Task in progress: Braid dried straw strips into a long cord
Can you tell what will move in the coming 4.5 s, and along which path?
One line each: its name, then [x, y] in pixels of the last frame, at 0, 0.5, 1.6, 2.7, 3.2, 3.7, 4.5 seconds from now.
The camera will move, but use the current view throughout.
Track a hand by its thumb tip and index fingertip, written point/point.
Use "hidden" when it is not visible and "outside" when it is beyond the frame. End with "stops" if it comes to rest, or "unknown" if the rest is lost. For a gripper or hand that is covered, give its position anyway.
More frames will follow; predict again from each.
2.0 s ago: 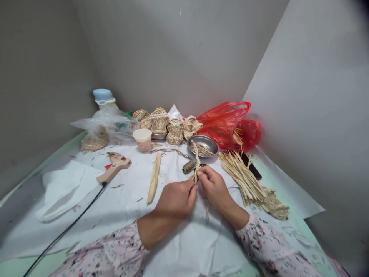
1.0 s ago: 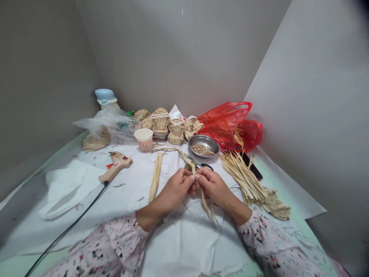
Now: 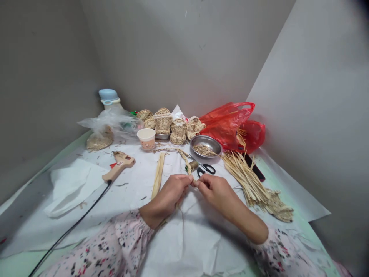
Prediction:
dried straw strip: hidden hidden [233, 162] [215, 188] [191, 229] [188, 229] [196, 226]
right hand: [198, 183]/[198, 192] [193, 194]/[195, 200] [240, 166]/[241, 169] [199, 192]/[189, 186] [204, 182]/[197, 178] [200, 180]/[197, 182] [201, 180]/[194, 180]

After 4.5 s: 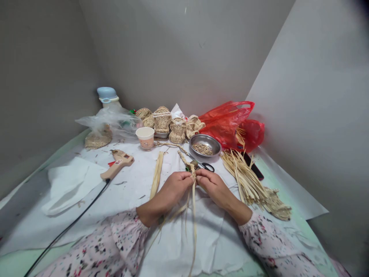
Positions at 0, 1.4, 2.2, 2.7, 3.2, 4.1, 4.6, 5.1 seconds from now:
braided straw cord: [192, 168] [195, 166] [200, 166] [196, 167] [191, 169] [184, 169] [188, 165] [192, 167]
left hand: [195, 180]/[193, 188] [196, 177]/[192, 187] [203, 189]/[198, 201] [196, 180]/[200, 178] [198, 176]/[194, 187] [192, 174]/[185, 182] [194, 171]/[191, 181] [199, 177]/[198, 188]
right hand: [199, 178]/[193, 179] [200, 176]/[199, 179] [203, 169]/[203, 173] [198, 173]/[199, 177] [197, 177]/[197, 182] [190, 192]/[190, 195] [197, 184]/[200, 193] [196, 177]/[193, 185]

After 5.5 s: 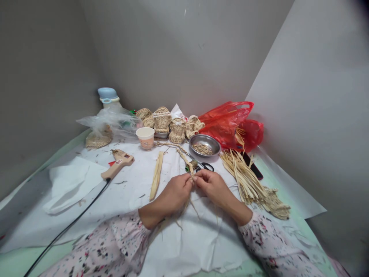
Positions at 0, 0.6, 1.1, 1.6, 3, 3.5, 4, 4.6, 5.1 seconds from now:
left hand: [193, 180]/[193, 188] [195, 183]/[194, 190] [204, 192]/[201, 198] [196, 176]/[197, 186] [191, 171]/[189, 181] [195, 174]/[196, 186] [191, 178]/[191, 186] [196, 184]/[194, 191] [197, 188]/[195, 192]
right hand: [195, 178]/[194, 183] [199, 174]/[198, 179] [199, 172]/[200, 176] [196, 175]/[198, 181] [195, 187]/[193, 190] [194, 177]/[190, 182] [196, 178]/[193, 181] [197, 174]/[197, 179] [197, 171]/[198, 176]

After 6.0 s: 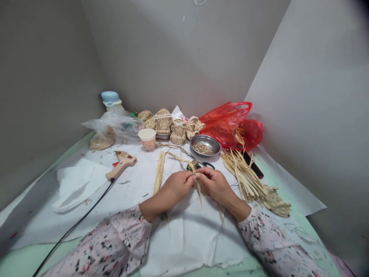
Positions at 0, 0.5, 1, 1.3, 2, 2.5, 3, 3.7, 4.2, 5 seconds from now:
dried straw strip: hidden hidden hidden hidden hidden hidden [224, 152] [208, 194] [207, 195] [199, 194]
left hand: [195, 177]/[193, 186] [190, 173]/[191, 183] [193, 171]/[190, 181] [193, 168]/[192, 178] [196, 173]/[196, 182] [196, 173]/[196, 182] [195, 173]/[196, 183] [192, 170]/[191, 176] [192, 169]/[191, 175] [193, 169]/[194, 175]
right hand: [198, 175]/[194, 175] [197, 176]/[196, 182] [192, 187]/[188, 185] [199, 173]/[195, 170] [220, 170]/[225, 173] [244, 177]/[241, 176] [220, 163]/[223, 167] [200, 182]/[191, 179] [198, 184]/[191, 183] [199, 185]/[190, 183]

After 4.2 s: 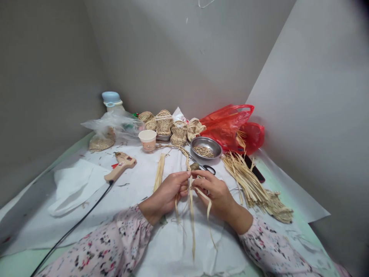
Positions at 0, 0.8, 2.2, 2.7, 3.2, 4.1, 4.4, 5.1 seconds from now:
braided straw cord: [188, 165] [188, 166] [194, 169] [195, 169] [196, 169] [200, 169] stops
dried straw strip: [208, 200] [200, 198] hidden hidden hidden hidden hidden hidden
left hand: [193, 172]/[192, 179] [193, 173]/[195, 179] [199, 179]/[196, 189] [199, 182]/[199, 189] [197, 183]/[200, 190] [194, 180]/[192, 185] [200, 190]/[197, 195] [195, 174]/[196, 174]
right hand: [199, 188]/[191, 187] [199, 189]/[191, 187] [201, 178]/[201, 183] [200, 179]/[198, 187] [200, 180]/[197, 187] [201, 178]/[200, 182] [202, 175]/[202, 181] [201, 174]/[203, 181]

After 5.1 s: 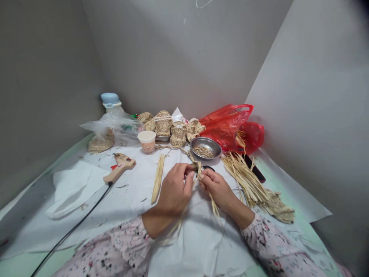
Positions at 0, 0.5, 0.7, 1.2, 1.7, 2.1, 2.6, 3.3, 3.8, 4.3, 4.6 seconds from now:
braided straw cord: [199, 168] [195, 169] [194, 170] [188, 168] [188, 168] [193, 168] [190, 167] [190, 167] [190, 167] [189, 167] [187, 168]
dried straw strip: hidden hidden hidden hidden hidden hidden hidden hidden [232, 167] [233, 160] [210, 197]
left hand: [194, 175]/[196, 175] [198, 182]/[197, 194] [196, 182]/[194, 193] [193, 178]/[187, 189] [194, 176]/[190, 186] [195, 178]/[194, 188] [194, 175]/[194, 184] [194, 175]/[194, 185] [194, 175]/[195, 185] [193, 174]/[195, 184] [191, 173]/[189, 182]
right hand: [200, 175]/[202, 182] [199, 181]/[196, 185] [199, 181]/[195, 184] [196, 185]/[194, 187] [194, 188]/[191, 189] [200, 179]/[196, 186] [240, 186]/[241, 185] [244, 181]/[242, 179] [234, 169]/[229, 171] [224, 161]/[220, 158] [202, 185]/[193, 177]

